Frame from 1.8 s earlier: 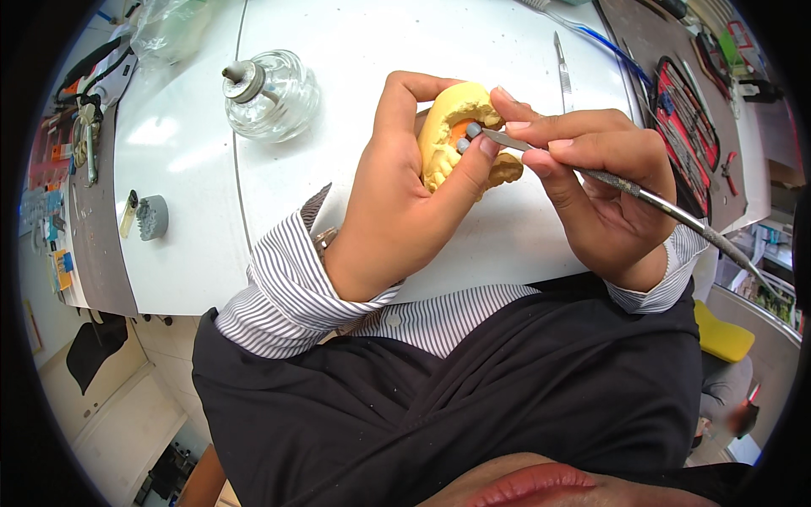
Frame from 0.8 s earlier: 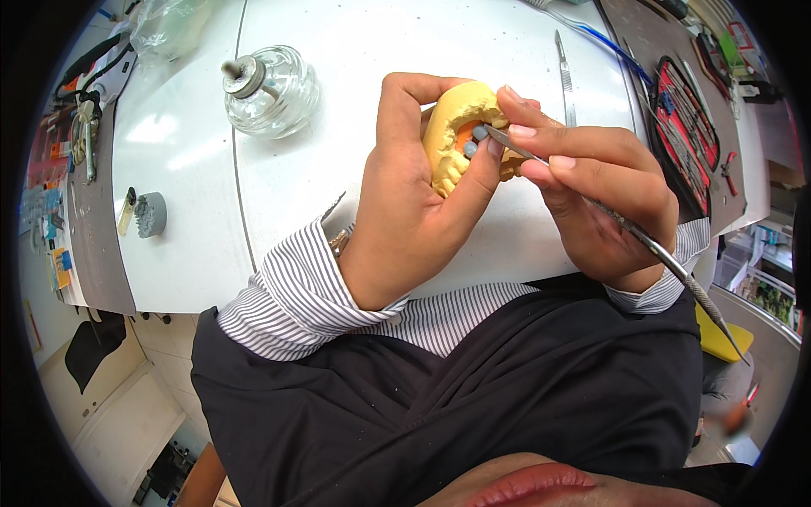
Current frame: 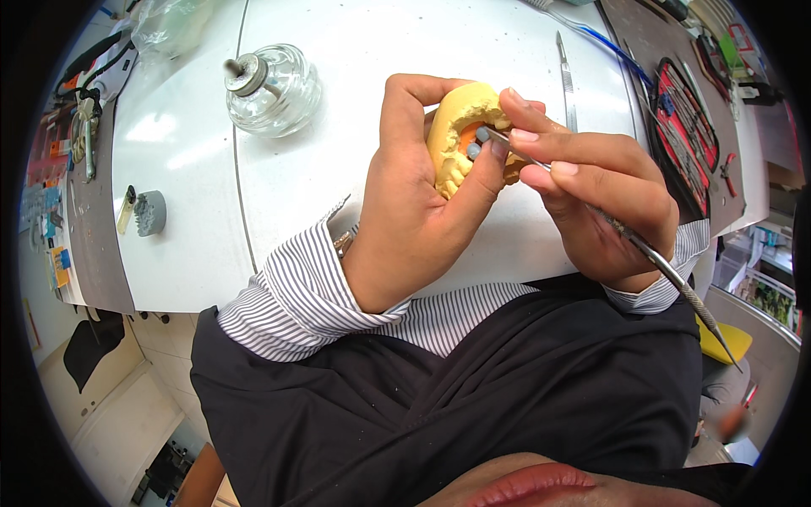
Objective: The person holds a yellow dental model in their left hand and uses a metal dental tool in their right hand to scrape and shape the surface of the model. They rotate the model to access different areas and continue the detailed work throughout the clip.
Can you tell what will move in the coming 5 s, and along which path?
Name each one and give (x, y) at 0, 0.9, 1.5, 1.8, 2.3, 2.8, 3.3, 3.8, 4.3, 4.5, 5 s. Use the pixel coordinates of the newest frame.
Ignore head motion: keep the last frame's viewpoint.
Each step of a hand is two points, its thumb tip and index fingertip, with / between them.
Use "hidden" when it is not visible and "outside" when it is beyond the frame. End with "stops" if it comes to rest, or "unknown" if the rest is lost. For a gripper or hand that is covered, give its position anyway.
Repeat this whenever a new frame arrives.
yellow dental model: (465, 136) (465, 136) (465, 136) (467, 137) (460, 137) (456, 150) (457, 150) (461, 154) stops
metal dental wax knife: (618, 224) (631, 220) (628, 228) (626, 226) (657, 92) (631, 77) (632, 129) (602, 213) (597, 216) (604, 215) (609, 219)
left hand: (495, 143)/(471, 94) (502, 146)/(465, 91) (507, 147)/(462, 93) (517, 151)/(466, 92) (497, 134)/(480, 77) (444, 94)/(486, 75) (445, 90)/(486, 81) (455, 101)/(486, 82) (454, 104)/(486, 85) stops
right hand: (533, 183)/(564, 166) (540, 175)/(568, 158) (537, 181)/(569, 160) (535, 181)/(563, 161) (647, 87)/(627, 74) (616, 58)/(580, 57) (570, 128)/(592, 103) (527, 167)/(540, 150) stops

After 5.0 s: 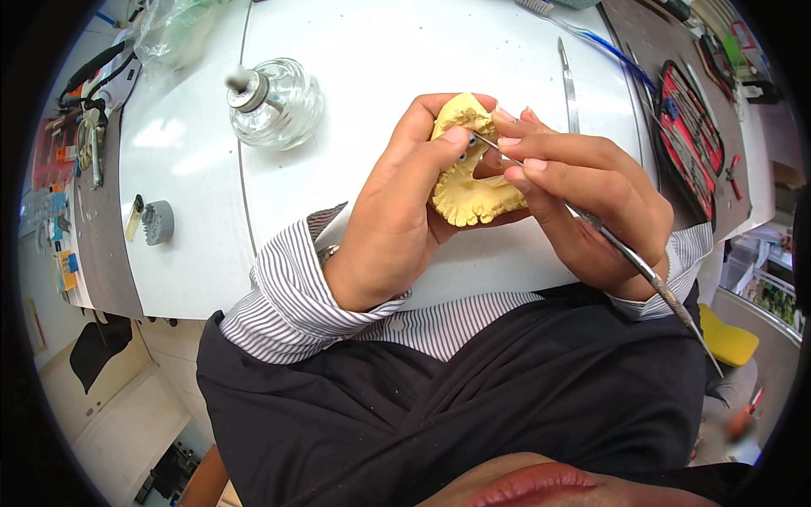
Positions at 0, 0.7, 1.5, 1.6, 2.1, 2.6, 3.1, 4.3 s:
yellow dental model: (464, 170) (499, 203) (450, 161) (451, 161) (460, 173) (460, 171) (461, 172) (454, 174)
metal dental wax knife: (606, 232) (674, 131) (647, 116) (650, 125) (613, 219) (614, 224) (608, 238) (619, 188)
left hand: (450, 121)/(487, 99) (493, 155)/(527, 155) (437, 98)/(486, 99) (438, 100)/(488, 100) (452, 119)/(493, 105) (455, 120)/(489, 100) (460, 126)/(493, 99) (445, 119)/(492, 113)
right hand: (519, 180)/(533, 165) (645, 110)/(655, 96) (586, 104)/(602, 85) (582, 114)/(600, 91) (517, 189)/(532, 171) (517, 184)/(529, 170) (518, 189)/(530, 176) (540, 185)/(558, 156)

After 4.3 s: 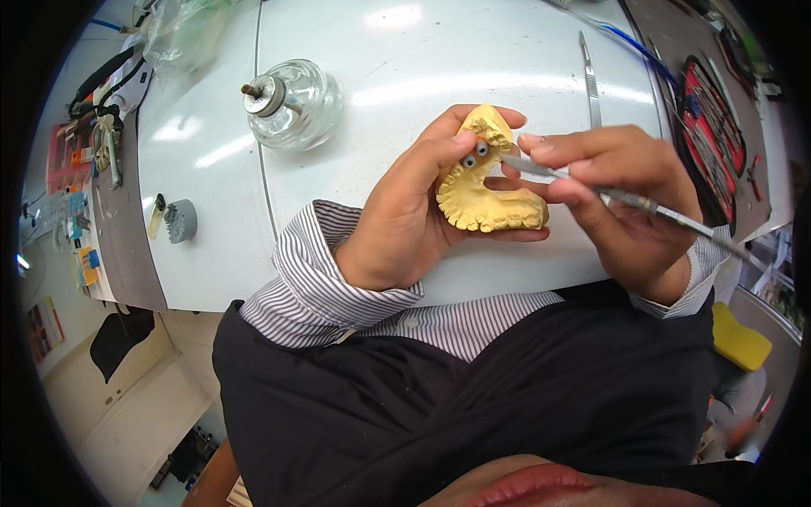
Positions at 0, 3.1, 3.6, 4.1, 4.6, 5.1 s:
yellow dental model: (475, 177) (494, 175) (481, 166) (484, 164) (484, 169) (469, 171)
metal dental wax knife: (639, 202) hidden (619, 165) (612, 205) (617, 204) (602, 205)
left hand: (465, 124)/(514, 114) (498, 107)/(530, 119) (474, 117)/(519, 112) (476, 125)/(509, 106) (480, 126)/(520, 115) (462, 131)/(510, 120)

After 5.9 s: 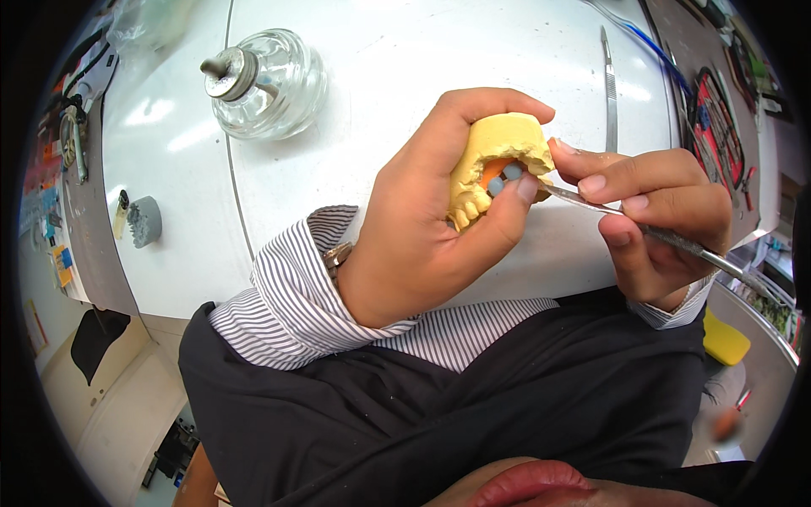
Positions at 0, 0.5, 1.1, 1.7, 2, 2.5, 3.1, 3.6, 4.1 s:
yellow dental model: (497, 161) (490, 158) (491, 153) (498, 158) (504, 163) (507, 156) (503, 179) stops
metal dental wax knife: (664, 234) (663, 225) (665, 218) (674, 212) (683, 210) (686, 206) (677, 197) (654, 254) (636, 271)
left hand: (519, 187)/(532, 102) (515, 181)/(524, 98) (520, 178)/(524, 98) (513, 177)/(505, 99) (520, 186)/(516, 109) (522, 175)/(523, 104) (503, 109)/(542, 120) (508, 118)/(538, 111) (510, 125)/(537, 121)
right hand: (604, 234)/(634, 202) (596, 222)/(628, 190) (597, 205)/(623, 176) (613, 208)/(638, 175) (623, 203)/(646, 175) (632, 204)/(650, 174) (618, 186)/(638, 161) (580, 202)/(605, 191) (573, 210)/(591, 197)

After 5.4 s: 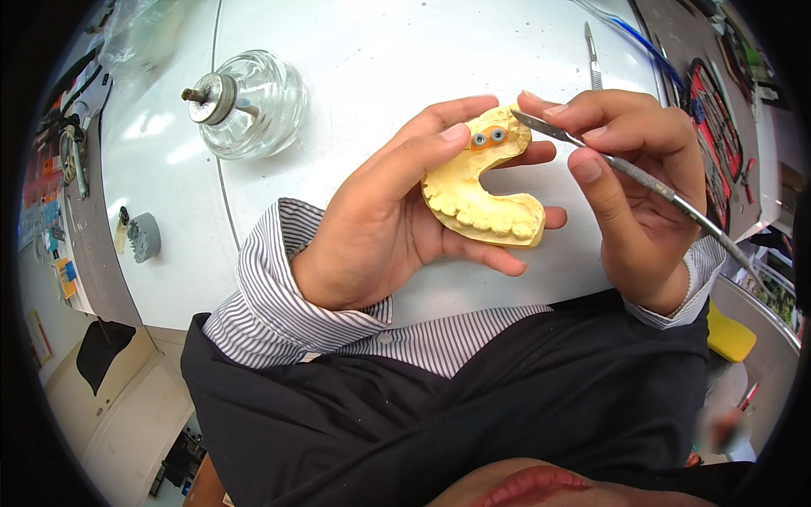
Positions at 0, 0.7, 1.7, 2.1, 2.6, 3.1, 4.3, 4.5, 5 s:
yellow dental model: (471, 177) (479, 190) (502, 184) (505, 215) (502, 212) (501, 199) (498, 153) stops
metal dental wax knife: (646, 180) (661, 198) (700, 237) (692, 248) (684, 259) (681, 231) (697, 181) (690, 209) (680, 207)
left hand: (441, 104)/(508, 113) (477, 168)/(505, 125) (513, 225)/(520, 117) (524, 251)/(536, 145) (522, 240)/(531, 145) (525, 235)/(527, 138) (540, 193)/(534, 109) (537, 185)/(526, 109) (547, 188)/(536, 126)
right hand: (581, 161)/(596, 132) (595, 176)/(618, 148) (625, 263)/(654, 220) (605, 281)/(637, 240) (588, 258)/(617, 230) (602, 238)/(629, 198) (615, 169)/(636, 138) (594, 181)/(621, 156) (585, 182)/(602, 164)

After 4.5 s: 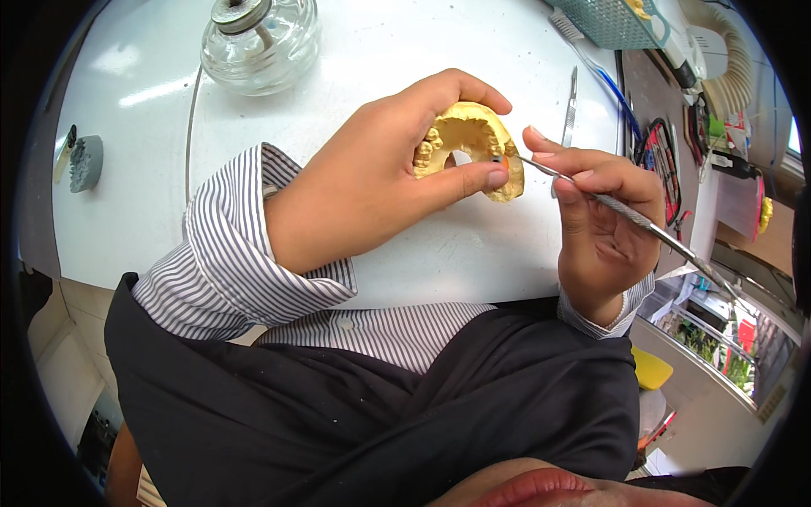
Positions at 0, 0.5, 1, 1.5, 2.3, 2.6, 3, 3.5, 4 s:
left hand: (501, 177)/(504, 115) (509, 182)/(507, 131) stops
right hand: (549, 184)/(580, 165) (540, 185)/(563, 169) (541, 184)/(565, 171) (545, 183)/(570, 174) stops

